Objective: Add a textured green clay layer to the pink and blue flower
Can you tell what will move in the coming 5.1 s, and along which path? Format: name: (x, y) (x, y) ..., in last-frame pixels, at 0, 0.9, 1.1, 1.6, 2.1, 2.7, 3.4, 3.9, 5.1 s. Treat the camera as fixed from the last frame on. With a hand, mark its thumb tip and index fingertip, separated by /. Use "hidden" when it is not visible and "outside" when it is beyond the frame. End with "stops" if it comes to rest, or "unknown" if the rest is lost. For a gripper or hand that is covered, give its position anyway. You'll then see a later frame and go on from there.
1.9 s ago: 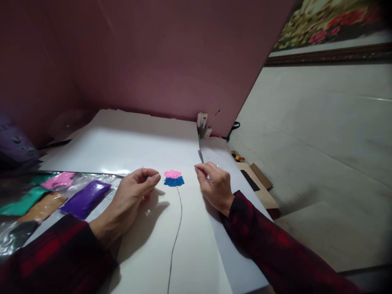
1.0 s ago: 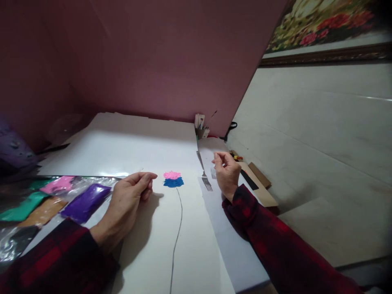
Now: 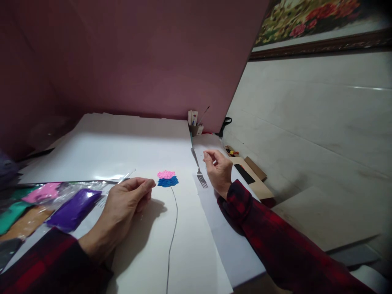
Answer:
left hand: (157, 180)/(153, 189) (156, 187)/(152, 183) (156, 182)/(154, 185) (155, 179)/(151, 191) (158, 185)/(153, 182) (155, 184)/(151, 180) (157, 182)/(154, 187) (159, 188)/(157, 184) (157, 181)/(154, 189)
right hand: (206, 154)/(204, 154) (204, 156)/(201, 156) (201, 160)/(200, 164) unknown

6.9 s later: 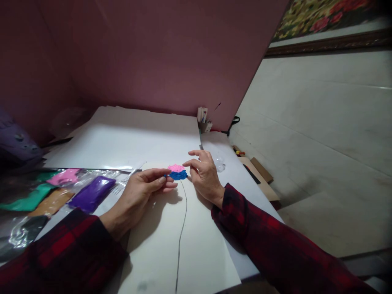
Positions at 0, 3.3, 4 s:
clear bag of teal-green clay: (33, 198) (34, 198) (98, 165)
left hand: (170, 177)/(171, 172) (25, 208)/(15, 219) (84, 173)/(61, 188)
right hand: (195, 168)/(183, 167) (193, 168)/(182, 170) (184, 175)/(175, 169)

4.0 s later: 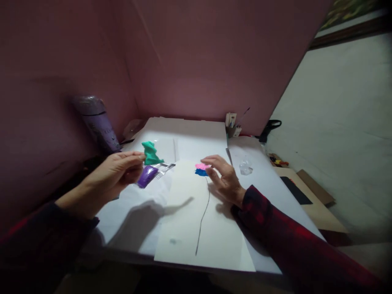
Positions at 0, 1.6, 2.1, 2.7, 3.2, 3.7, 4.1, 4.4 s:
clear bag of teal-green clay: (153, 154) (195, 161) (194, 162) (194, 164) (197, 164) (198, 166) stops
clear bag of lime-green clay: hidden (142, 160) (141, 158) (139, 154) (144, 141) (170, 141) (175, 149) (170, 148)
clear bag of pink clay: hidden (131, 165) hidden hidden hidden (121, 159) stops
left hand: (147, 157)/(137, 164) (140, 152)/(138, 155) (136, 163)/(140, 163) (131, 153)/(130, 154) (137, 147)/(128, 150) (164, 148)/(157, 150) (170, 152)/(169, 151) (165, 151)/(163, 152)
right hand: (207, 169)/(201, 163) (206, 167)/(205, 172) (206, 168)/(205, 173) (205, 168)/(206, 174) (208, 164)/(206, 169) (207, 163)/(207, 169) (207, 162)/(207, 169) (210, 160)/(207, 167)

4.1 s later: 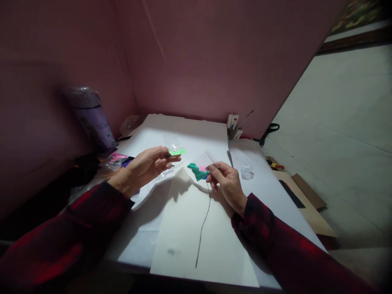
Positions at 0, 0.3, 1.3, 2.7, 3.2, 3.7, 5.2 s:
clear bag of teal-green clay: (199, 170) (200, 171) hidden (156, 171) stops
clear bag of lime-green clay: (176, 150) (171, 149) (176, 159) (225, 149) (255, 138) hidden (238, 158)
clear bag of pink clay: (117, 158) (117, 158) (117, 158) (117, 158) (117, 158) (117, 158) (107, 154)
left hand: (171, 153)/(170, 152) (166, 152)/(163, 152) (164, 160)/(161, 162) (159, 136)/(161, 146) (130, 119)/(133, 129) (126, 122)/(128, 132) (101, 152)/(105, 151)
right hand: (210, 166)/(209, 172) (213, 164)/(210, 171) (185, 154)/(182, 163) (231, 155)/(227, 163) (261, 144)/(254, 150) unknown

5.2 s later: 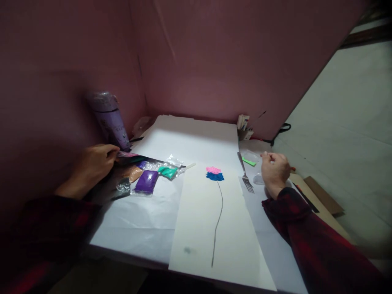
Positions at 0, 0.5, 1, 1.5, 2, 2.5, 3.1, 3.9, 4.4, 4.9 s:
right hand: (267, 154)/(263, 157) (280, 157)/(271, 157) (276, 154)/(272, 160) (271, 153)/(269, 159) (273, 151)/(271, 157) (264, 151)/(262, 158) (268, 152)/(264, 154) (213, 183)/(211, 183) (258, 157)/(258, 162) (259, 164)/(255, 163)

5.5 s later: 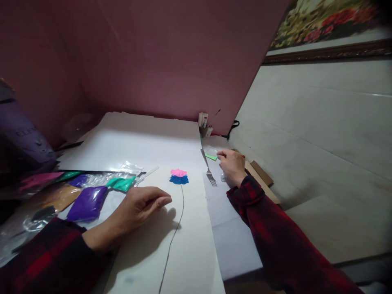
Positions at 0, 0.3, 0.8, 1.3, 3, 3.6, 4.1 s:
packet of green clay: (69, 176) (69, 176) (69, 176) (69, 176) (67, 177) (90, 169) (130, 175)
left hand: (167, 198)/(170, 204) (167, 199)/(169, 204) (167, 199)/(169, 205) (167, 201)/(164, 207) (66, 176)/(58, 184) (86, 166)/(84, 171) (128, 165)/(118, 177)

